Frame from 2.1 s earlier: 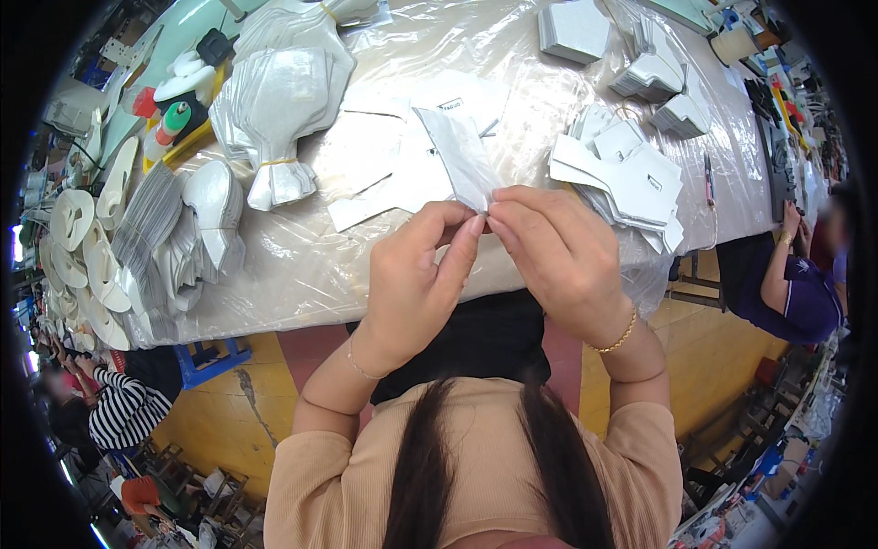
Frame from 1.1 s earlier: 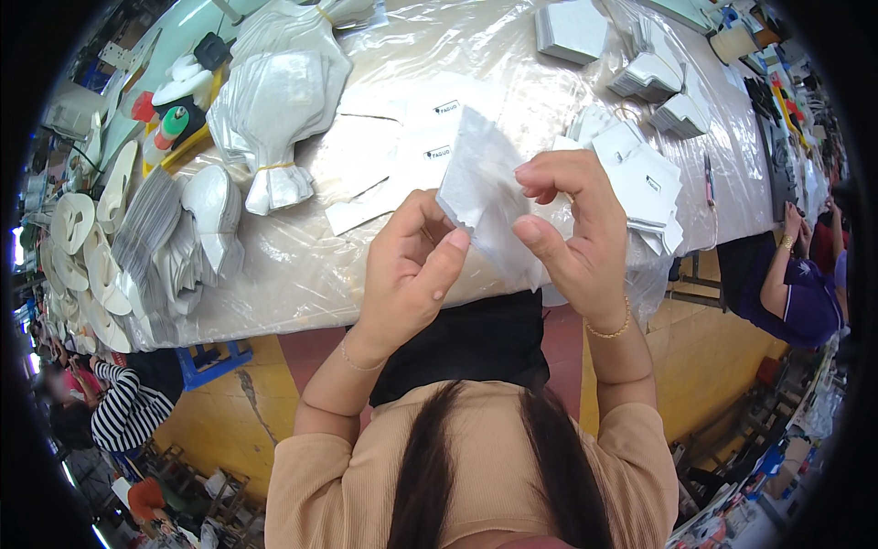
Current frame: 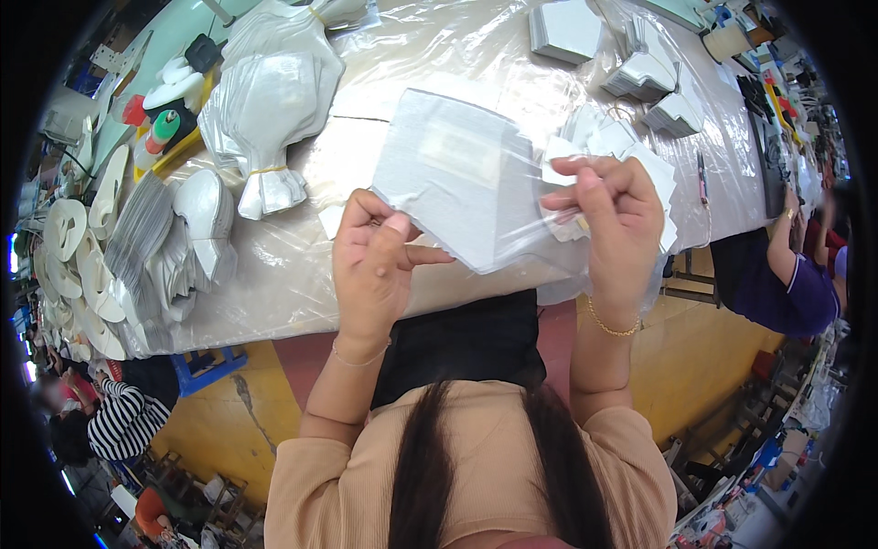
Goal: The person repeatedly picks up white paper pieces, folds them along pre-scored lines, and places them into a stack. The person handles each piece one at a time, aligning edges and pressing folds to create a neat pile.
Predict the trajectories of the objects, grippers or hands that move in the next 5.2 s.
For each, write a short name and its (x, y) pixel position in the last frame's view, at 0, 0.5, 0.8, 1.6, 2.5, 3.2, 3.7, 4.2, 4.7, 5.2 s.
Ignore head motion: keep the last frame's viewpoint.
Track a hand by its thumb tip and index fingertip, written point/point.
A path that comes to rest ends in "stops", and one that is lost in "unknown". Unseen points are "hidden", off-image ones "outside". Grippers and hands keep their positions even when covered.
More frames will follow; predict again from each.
white logo shoe panel: (453, 176) (260, 187) (349, 210) (452, 237) (444, 259) (442, 266) (451, 265) (450, 264) (455, 259) (458, 271)
clear plastic backing film: (538, 206) (733, 260) (641, 286) hidden hidden hidden hidden hidden hidden hidden
left hand: (398, 213)/(396, 211) (193, 219)/(206, 186) (261, 221)/(286, 174) (404, 190)/(410, 189) (477, 305)/(481, 260) (483, 318)/(481, 257) (478, 317)/(483, 261) (471, 311)/(486, 259) (465, 304)/(486, 257) (446, 316)/(474, 267)
right hand: (585, 171)/(591, 198) (742, 275)/(736, 288) (624, 289)/(626, 288) (572, 293)/(572, 292) (488, 234)/(491, 224) (477, 239)/(486, 229) (470, 242)/(479, 220) (468, 232)/(475, 206) (481, 225)/(479, 204) (517, 222)/(513, 206)

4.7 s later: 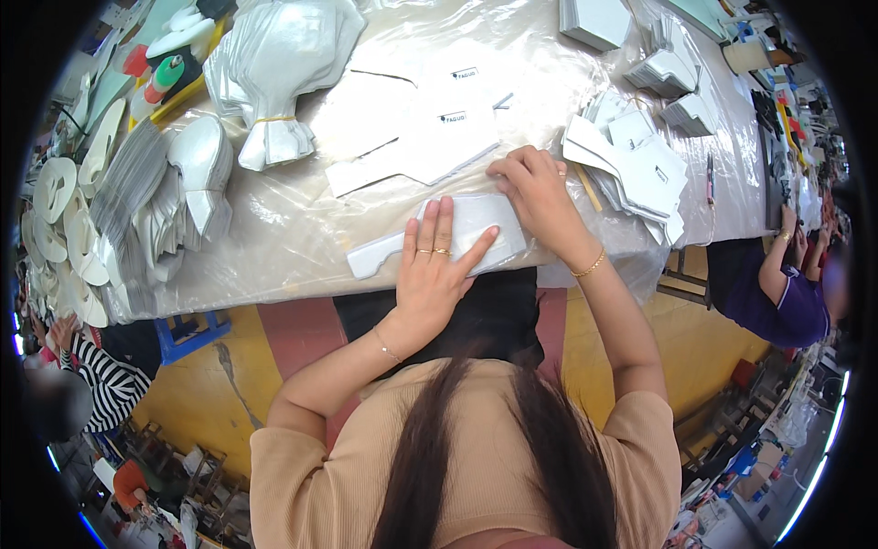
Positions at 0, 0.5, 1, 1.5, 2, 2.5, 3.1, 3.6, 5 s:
white logo shoe panel: (462, 229) (470, 241) (469, 240) (468, 240) (524, 262) (543, 271) (538, 270) (557, 279) (653, 155)
left hand: (467, 278)/(495, 229) (447, 288)/(483, 238) (457, 293)/(479, 239) (466, 293)/(480, 242) (482, 264)/(477, 257) (507, 259)/(505, 255) (503, 267)/(497, 260) (519, 284)/(516, 269) (436, 156)/(400, 112)
right hand: (494, 196)/(493, 174) (533, 196)/(530, 180) (506, 265)/(514, 213) (520, 287)/(514, 229) (536, 259)/(538, 248) (576, 243)/(571, 245) (571, 240)/(580, 236) (594, 248)/(602, 253) (624, 187)/(631, 171)

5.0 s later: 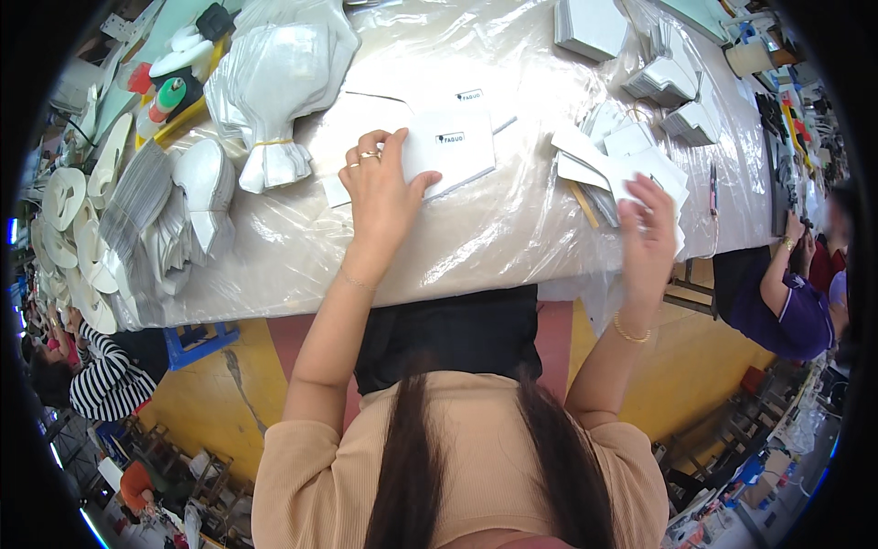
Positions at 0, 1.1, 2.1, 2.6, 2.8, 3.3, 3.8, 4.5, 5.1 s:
white logo shoe panel: (439, 154) (469, 243) (465, 258) (518, 235) (652, 205) (642, 184) stops
white logo shoe panel: (453, 95) (453, 95) (453, 95) (453, 95) (453, 95) (464, 112) (516, 205) (523, 236) (465, 213)
left hand: (433, 175)/(396, 132) (404, 244)/(381, 200) (399, 261)/(374, 210) (419, 220)/(408, 178) (430, 180)/(409, 140) (447, 159)/(433, 108) (419, 256)/(405, 198) (411, 273)/(393, 227) (480, 273)/(492, 215)
right hand: (620, 203)/(628, 186) (558, 244)/(556, 247) (568, 269)/(571, 272) (589, 240)/(588, 227) (708, 225)/(703, 209) (633, 197)/(647, 169) (573, 212)/(551, 168) (608, 234)/(591, 200) (512, 221)/(500, 217)

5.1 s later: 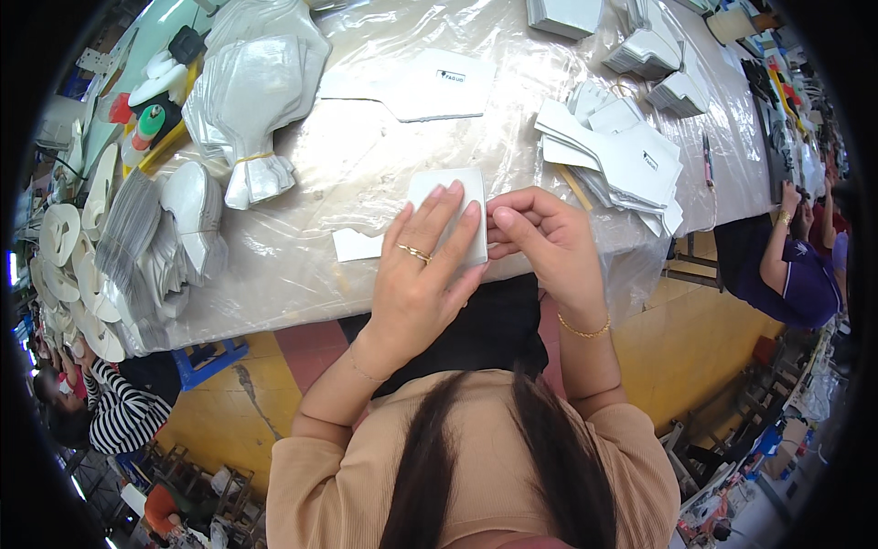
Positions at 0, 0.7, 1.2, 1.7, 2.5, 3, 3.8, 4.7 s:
white logo shoe panel: (444, 210) (450, 223) (451, 230) (432, 267) (424, 276) (436, 261) (433, 262) (354, 268)
left hand: (473, 268)/(478, 208) (488, 278)/(497, 229) (489, 278)/(486, 239) (456, 264)/(435, 245) (419, 260)/(414, 261) (443, 255)/(439, 262) (430, 279)/(446, 258) (285, 395)/(316, 367)
right hand: (499, 211)/(487, 209) (508, 203)/(498, 208) (499, 219)/(499, 219) (462, 260)/(468, 255) (442, 243)/(443, 251) (441, 259)/(467, 267) (473, 228)/(455, 249) (473, 162)/(466, 187)

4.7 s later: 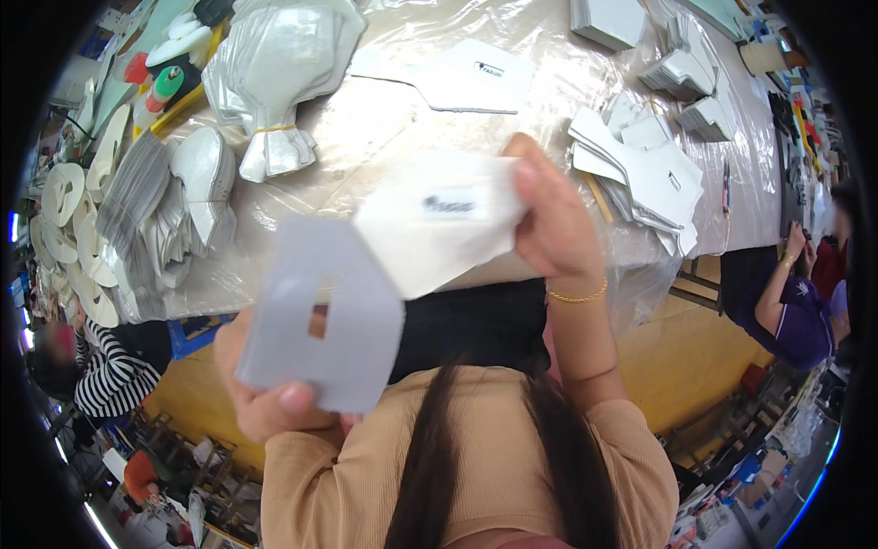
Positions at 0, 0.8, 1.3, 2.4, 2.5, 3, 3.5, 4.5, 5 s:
white logo shoe panel: (391, 261) (428, 206) (437, 211) (439, 215) (439, 215) (441, 215) (443, 215) (436, 210) (435, 205)
left hand: (298, 388)/(330, 359) (442, 215)/(438, 236) (435, 274)/(429, 221) (457, 278)/(437, 221) (458, 278)/(438, 221) (471, 272)/(451, 213) (474, 269)/(454, 213) (467, 260)/(435, 196) (453, 256)/(416, 194)
right hand: (510, 161)/(499, 185) (463, 189)/(475, 172) (470, 197)/(484, 199) (469, 204)/(486, 202) (469, 204)/(486, 202) (469, 205)/(484, 203) (489, 198)/(498, 194) (452, 233)/(454, 169) (490, 297)/(478, 262)

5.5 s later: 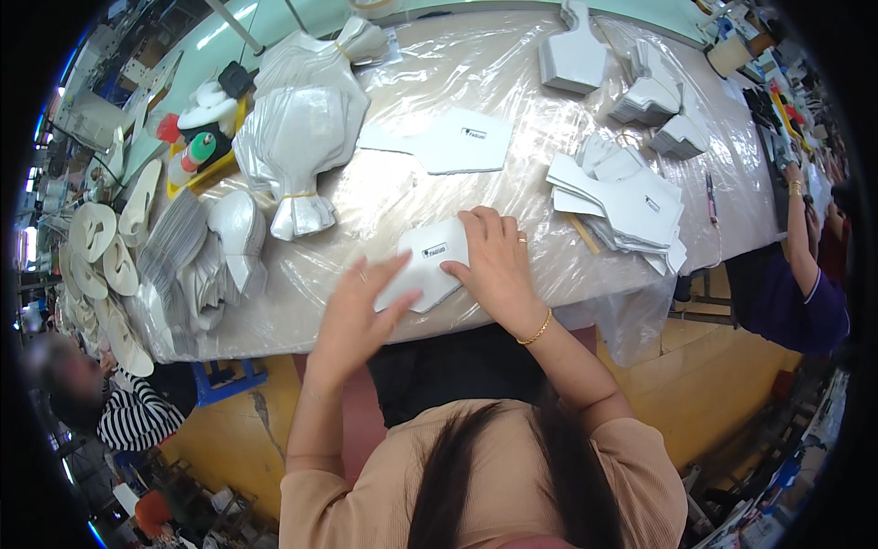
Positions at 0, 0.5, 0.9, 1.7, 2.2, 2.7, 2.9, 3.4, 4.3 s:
white logo shoe panel: (428, 264) (532, 251) (638, 210) stops
white logo shoe panel: (458, 143) (462, 145) (478, 183) (490, 283) (481, 285) (456, 233) (460, 233) stops
left hand: (416, 297)/(408, 256) (450, 164)/(441, 112) (446, 163)/(446, 168) (439, 264)/(441, 250) (428, 268)/(428, 252) (489, 300)/(485, 237) (493, 301)/(490, 237) (498, 304)/(493, 248) (488, 292)/(503, 251)
right hand: (451, 265)/(465, 214) (583, 254)/(602, 206) (662, 219)/(676, 195) (559, 291)/(538, 275) (556, 285)/(537, 266) (493, 245)/(492, 240) (503, 243)/(498, 242) (504, 251)/(506, 253) (512, 250)/(517, 252)

